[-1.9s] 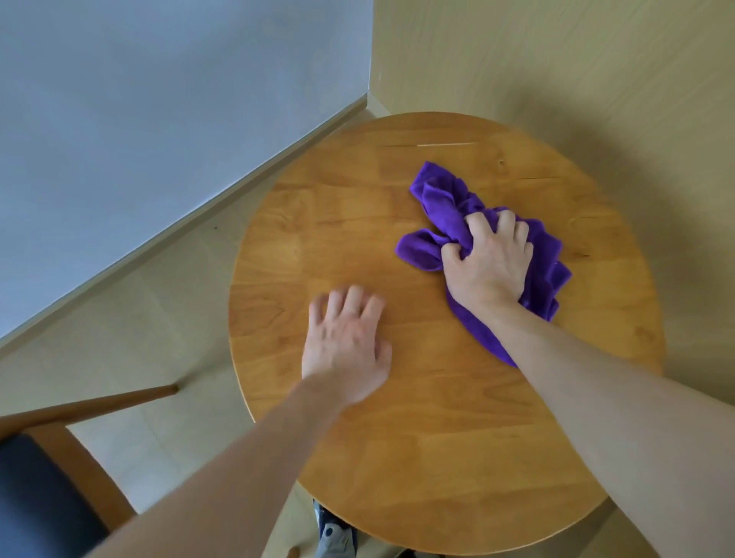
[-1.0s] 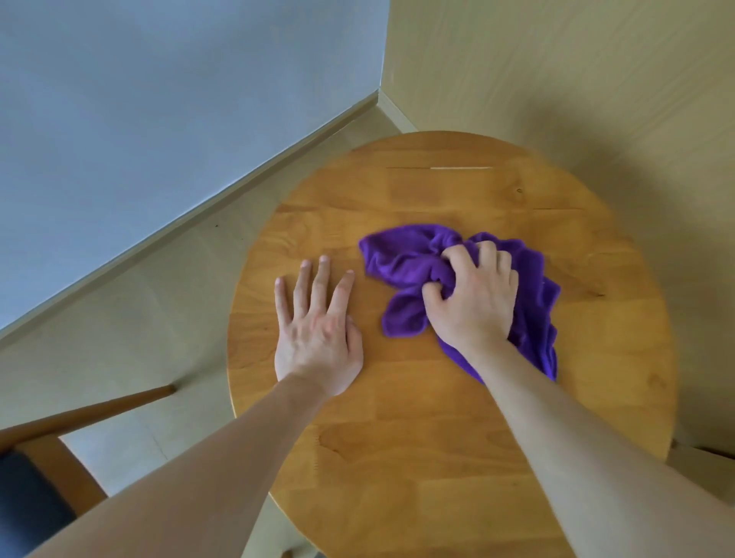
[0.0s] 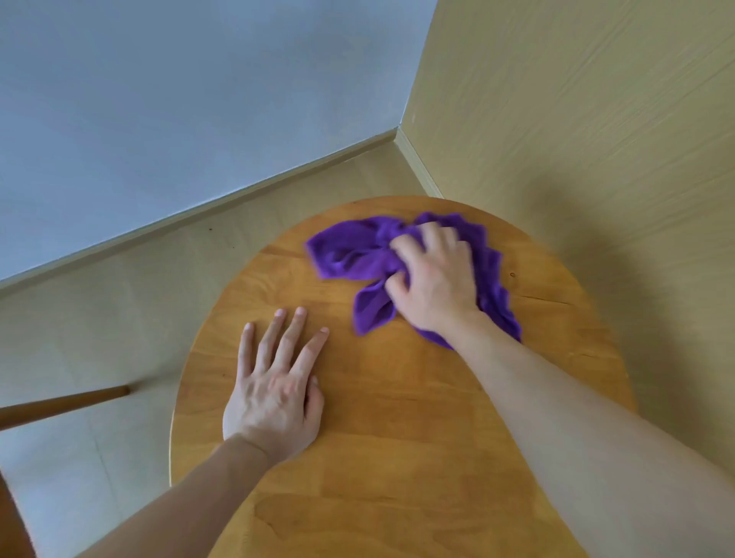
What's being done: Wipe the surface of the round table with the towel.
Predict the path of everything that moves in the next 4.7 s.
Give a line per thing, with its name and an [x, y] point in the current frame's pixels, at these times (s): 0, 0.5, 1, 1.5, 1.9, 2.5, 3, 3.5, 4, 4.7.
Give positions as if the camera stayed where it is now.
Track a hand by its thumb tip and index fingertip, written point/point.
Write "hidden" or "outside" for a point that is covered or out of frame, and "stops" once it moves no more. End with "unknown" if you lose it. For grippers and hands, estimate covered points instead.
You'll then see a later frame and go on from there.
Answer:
purple towel: [423, 270] [377, 279] [329, 277] [354, 281] [320, 293] [310, 343] [303, 371] [291, 348] [304, 344] [300, 477]
left hand: [312, 383]/[320, 331] [312, 380]/[317, 332] [311, 385]/[320, 334] [252, 454]/[240, 395] [243, 455]/[230, 395] [240, 458]/[231, 401] [240, 461]/[232, 403] [241, 457]/[228, 403] [231, 460]/[223, 406] [150, 507]/[195, 496]
right hand: [401, 272]/[405, 249] [349, 306]/[344, 280] [298, 292]/[297, 270] [305, 287]/[316, 268] [272, 287]/[284, 266] [269, 358]/[269, 330] [259, 400]/[257, 375] [251, 374]/[250, 346] [245, 368]/[250, 340] [233, 556]/[243, 514]

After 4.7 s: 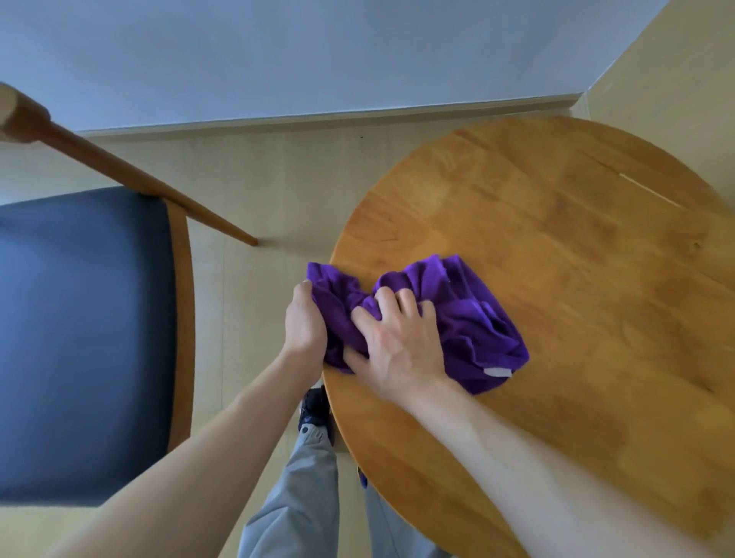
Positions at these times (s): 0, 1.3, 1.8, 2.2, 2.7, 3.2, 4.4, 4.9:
purple towel: [419, 322] [432, 380] [507, 479] [468, 443] [647, 488] [712, 366] [684, 355] [696, 330]
left hand: [311, 284]/[336, 297] [376, 448]/[332, 371] [425, 537]/[405, 464] [387, 495]/[369, 421] outside/[565, 478] [605, 433]/[557, 330] [605, 433]/[561, 329] [581, 366]/[557, 263]
right hand: [349, 351]/[367, 326] [366, 417]/[356, 372] [440, 521]/[427, 466] [392, 475]/[387, 428] [611, 548]/[583, 490] [679, 374]/[687, 329] [682, 403]/[644, 353] [637, 355]/[637, 306]

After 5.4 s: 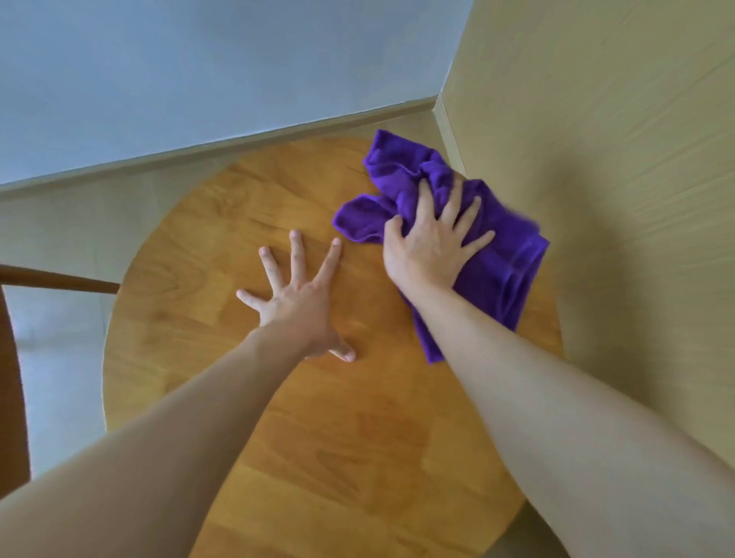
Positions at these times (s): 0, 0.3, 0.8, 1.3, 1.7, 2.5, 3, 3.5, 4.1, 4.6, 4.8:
purple towel: [448, 232] [428, 275] [402, 231] [415, 192] [374, 210] [351, 195] [284, 226] [228, 304] [232, 397] [370, 525] outside
left hand: [358, 360]/[340, 235] [357, 361]/[333, 242] [356, 356]/[335, 241] [354, 357]/[333, 236] [337, 358]/[311, 255] [259, 373]/[207, 259] [259, 370]/[195, 264] [225, 397]/[115, 360] [194, 488]/[129, 408] outside outside
right hand: [396, 219]/[420, 185] [406, 304]/[388, 258] [353, 240]/[358, 196] [365, 191]/[379, 150] [349, 230]/[334, 191] [318, 208]/[319, 170] [257, 240]/[257, 209] [198, 354]/[177, 312] [206, 464]/[179, 420] outside/[321, 517] outside/[365, 547]

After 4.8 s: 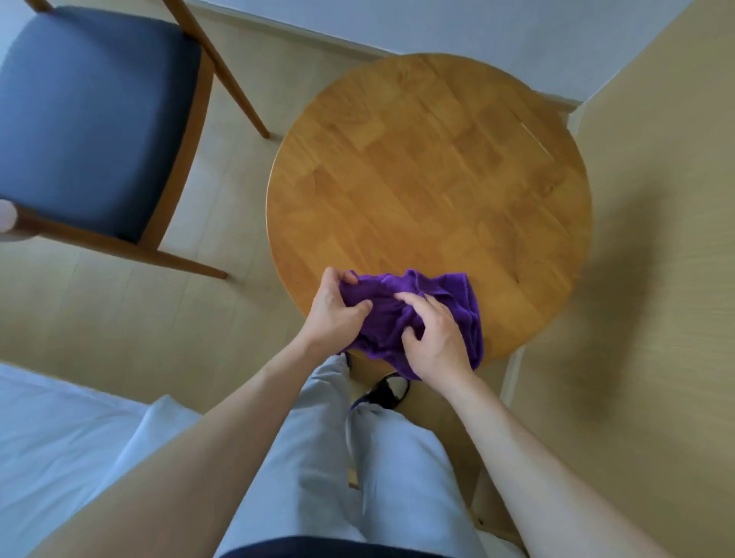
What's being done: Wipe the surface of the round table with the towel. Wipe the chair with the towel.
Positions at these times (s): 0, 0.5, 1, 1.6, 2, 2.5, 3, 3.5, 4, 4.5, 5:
purple towel: [411, 316] [390, 217] hidden hidden outside hidden outside outside outside outside outside
left hand: [364, 303]/[353, 284] [331, 208]/[322, 83] unknown
right hand: [410, 330]/[397, 296] [500, 206]/[511, 135] unknown

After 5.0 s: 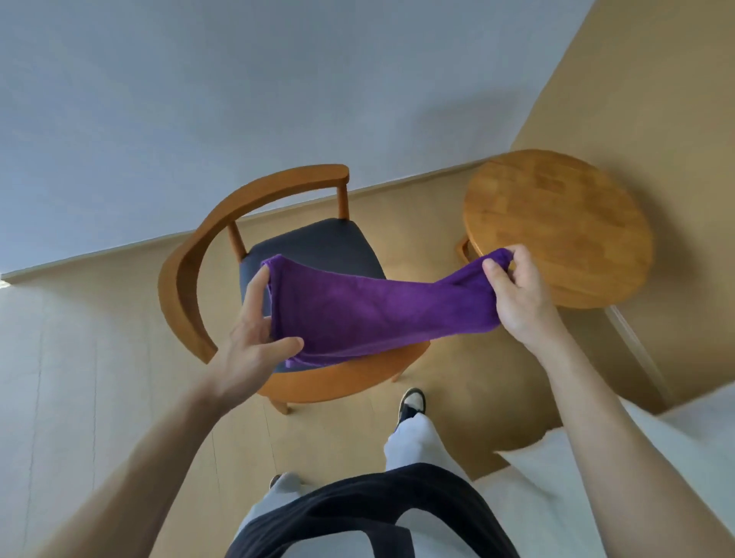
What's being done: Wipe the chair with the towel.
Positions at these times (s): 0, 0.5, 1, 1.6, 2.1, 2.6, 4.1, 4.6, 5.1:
purple towel: [379, 311] [363, 379] [369, 358] [393, 342] [402, 342] [359, 366] [398, 360] [350, 368] [343, 362]
left hand: [311, 346]/[290, 265] [313, 356]/[293, 290] [344, 355]/[363, 331] [328, 371]/[318, 372] [319, 360]/[308, 374] stops
right hand: [486, 261]/[489, 267] [449, 293]/[454, 297] [337, 373]/[361, 346] [368, 342]/[377, 334] [399, 333]/[408, 323] [362, 359]/[376, 349] [412, 315]/[429, 324] [360, 347]/[375, 347] [336, 366]/[353, 366]

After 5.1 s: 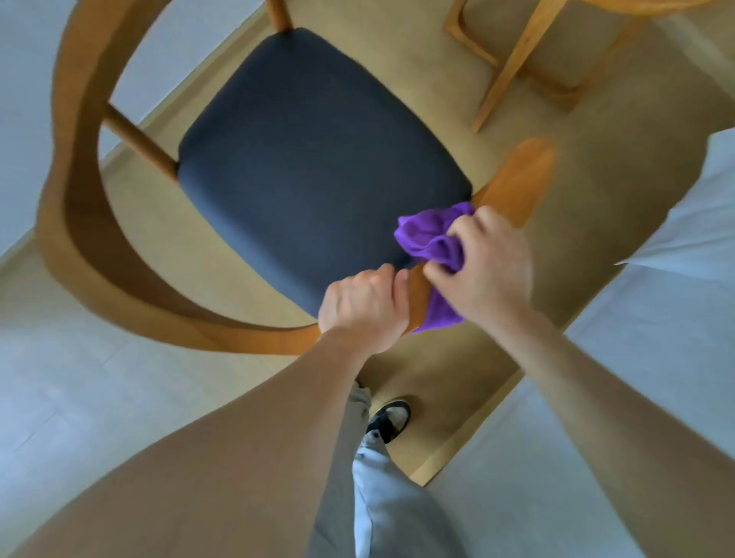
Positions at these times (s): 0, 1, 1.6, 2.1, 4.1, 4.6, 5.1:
purple towel: [440, 253] [483, 214] [478, 229] [426, 274] [312, 307] [235, 324] [208, 330]
left hand: [399, 268]/[387, 293] [406, 266]/[391, 293] [405, 266]/[395, 290] [294, 295]/[283, 317] unknown
right hand: [432, 263]/[458, 252] [467, 195]/[496, 190] [456, 224]/[483, 224] [415, 263]/[442, 262] [238, 349]/[271, 309] [198, 346]/[219, 303] [201, 325]/[231, 301]

